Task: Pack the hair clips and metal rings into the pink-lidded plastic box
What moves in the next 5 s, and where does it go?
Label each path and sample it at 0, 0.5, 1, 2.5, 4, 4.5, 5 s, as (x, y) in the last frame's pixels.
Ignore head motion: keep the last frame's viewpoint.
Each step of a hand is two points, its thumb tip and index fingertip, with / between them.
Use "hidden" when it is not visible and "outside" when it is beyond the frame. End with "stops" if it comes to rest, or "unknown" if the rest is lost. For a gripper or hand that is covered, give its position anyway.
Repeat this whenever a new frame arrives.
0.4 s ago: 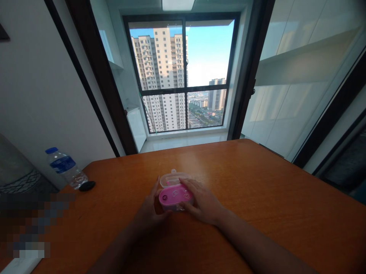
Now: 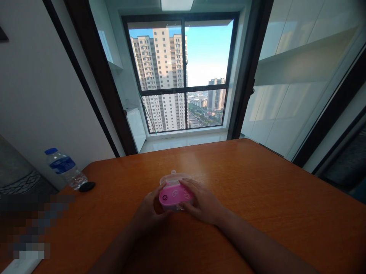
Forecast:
clear plastic box with pink-handled lid: (176, 198) (175, 199) (176, 199) (191, 180) stops
pink oval tray: (174, 196) (175, 195) (173, 197) (169, 201) (172, 198) (155, 189) (138, 182)
bunch of small metal rings: (172, 195) (172, 195) (169, 197) (167, 201) (178, 207) (179, 214) hidden
left hand: (170, 210)/(167, 184) (170, 210)/(167, 184) (169, 209)/(166, 184) (165, 206)/(162, 194) (171, 203)/(170, 187) (153, 188)/(157, 183) (135, 180)/(140, 182)
right hand: (183, 206)/(181, 182) (183, 204)/(180, 184) (180, 206)/(178, 184) (181, 194)/(179, 192) (181, 193)/(173, 203) (173, 206)/(171, 208) (147, 220)/(150, 229)

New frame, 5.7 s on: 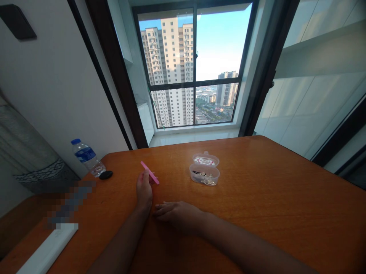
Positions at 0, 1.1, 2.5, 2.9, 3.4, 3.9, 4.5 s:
clear plastic box with pink-handled lid: (204, 174) (204, 174) (196, 184) (196, 185) (191, 185) (185, 186) (184, 182)
pink oval tray: (150, 173) (159, 178) stops
left hand: (146, 170)/(151, 172) (161, 182)/(153, 173) (185, 194)/(182, 180) (186, 195)/(182, 181) (182, 195)/(179, 181) (178, 198)/(179, 180) (168, 196)/(174, 180)
right hand: (166, 220)/(149, 224) (212, 173)/(215, 161) (210, 182)/(206, 172) (209, 182)/(207, 180) (208, 190)/(206, 186) (201, 199)/(195, 191) (201, 195)/(197, 193)

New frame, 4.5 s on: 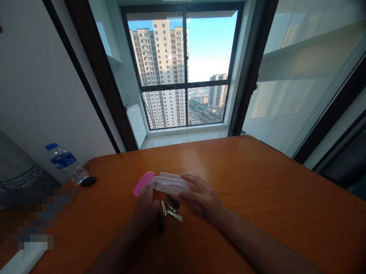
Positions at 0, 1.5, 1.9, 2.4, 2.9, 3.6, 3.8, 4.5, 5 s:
clear plastic box with pink-handled lid: (170, 185) (186, 182) stops
black snap hair clip: (173, 202) (173, 202) (173, 202) (173, 202) (173, 202) (164, 205) (163, 204) (159, 191) (160, 192)
silver alligator hair clip: (175, 216) (173, 212) (165, 211) (165, 211) (168, 214) stops
left hand: (154, 201)/(160, 183) (170, 210)/(175, 205) (161, 197)/(167, 198) (149, 196)/(156, 197) (158, 198)/(159, 200) (163, 204)/(171, 201) (163, 202)/(168, 201) (161, 203)/(164, 200) (163, 210)/(161, 205)
right hand: (185, 198)/(180, 196) (192, 183)/(194, 168) (197, 180)/(197, 167) (177, 230)/(164, 221) (178, 223)/(173, 222) (180, 219)/(179, 221) stops

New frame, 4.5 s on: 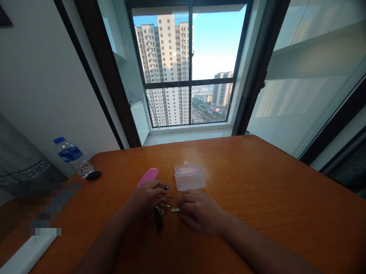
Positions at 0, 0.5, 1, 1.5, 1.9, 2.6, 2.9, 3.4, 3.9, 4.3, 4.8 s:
rose-gold wire hair clip: (164, 205) (166, 203) (172, 195) (177, 190) (174, 184) (175, 189) (176, 193) (172, 190) (175, 190) (181, 193) (197, 173)
rose-gold wire hair clip: (167, 205) (169, 203) (176, 196) (182, 191) (189, 183) (185, 189) (187, 190) (189, 187) (189, 188) (185, 192) (198, 173)
left hand: (165, 199)/(168, 196) (166, 206)/(165, 201) (173, 200)/(167, 198) (182, 198)/(179, 194) (178, 189)/(175, 183) (179, 196)/(174, 187) (182, 203)/(178, 190) (180, 195)/(175, 198) (179, 194)/(176, 191) (184, 200)/(182, 199) (176, 195)/(178, 177)
right hand: (182, 216)/(180, 218) (183, 215)/(181, 217) (181, 209)/(179, 197) (183, 195)/(183, 192) (191, 183)/(191, 182) (188, 197)/(189, 187) (188, 201)/(190, 181) (186, 198)/(193, 191) (188, 193)/(191, 186) (184, 203)/(188, 195) (197, 177)/(196, 172)

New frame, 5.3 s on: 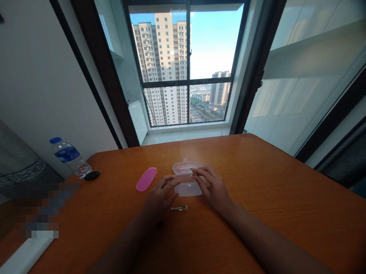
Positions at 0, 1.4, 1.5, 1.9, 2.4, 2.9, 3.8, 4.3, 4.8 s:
black snap hair clip: hidden (162, 187) (162, 187) (163, 187) (161, 183) (167, 178) (175, 189) (173, 194) (178, 198)
black snap hair clip: (160, 224) (160, 224) (160, 224) (158, 217) (173, 216) (187, 191) (193, 187) (200, 188) (207, 196)
left hand: (176, 193)/(180, 181) (163, 190)/(166, 186) (163, 189)/(167, 187) (164, 189)/(164, 188) (164, 185)/(162, 183) (168, 183)/(166, 176) (177, 192)/(177, 191) (169, 187)/(172, 188) (181, 198)/(183, 202)
right hand: (197, 177)/(191, 171) (192, 186)/(187, 180) (191, 187)/(185, 182) (170, 253)/(160, 239) (178, 217)/(170, 215) (187, 192)/(188, 183) (194, 184)/(192, 181) (202, 184)/(203, 193) (195, 192)/(195, 198)

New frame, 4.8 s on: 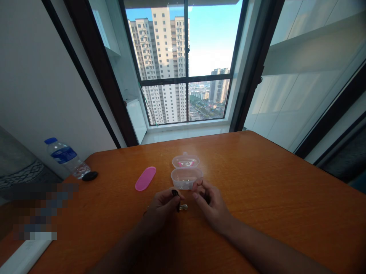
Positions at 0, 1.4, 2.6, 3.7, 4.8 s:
black snap hair clip: (176, 198) (175, 189) (164, 183) (176, 189) (184, 195)
black snap hair clip: (206, 196) (195, 184) (198, 189) (200, 187) (185, 193)
left hand: (179, 197)/(182, 201) (178, 193)/(181, 191) (167, 186)/(170, 193) (174, 190)/(175, 194) (184, 204)/(186, 199)
right hand: (194, 192)/(194, 198) (190, 186)/(188, 184) (197, 178)/(198, 181) (200, 181)/(192, 187) (184, 193)/(189, 192)

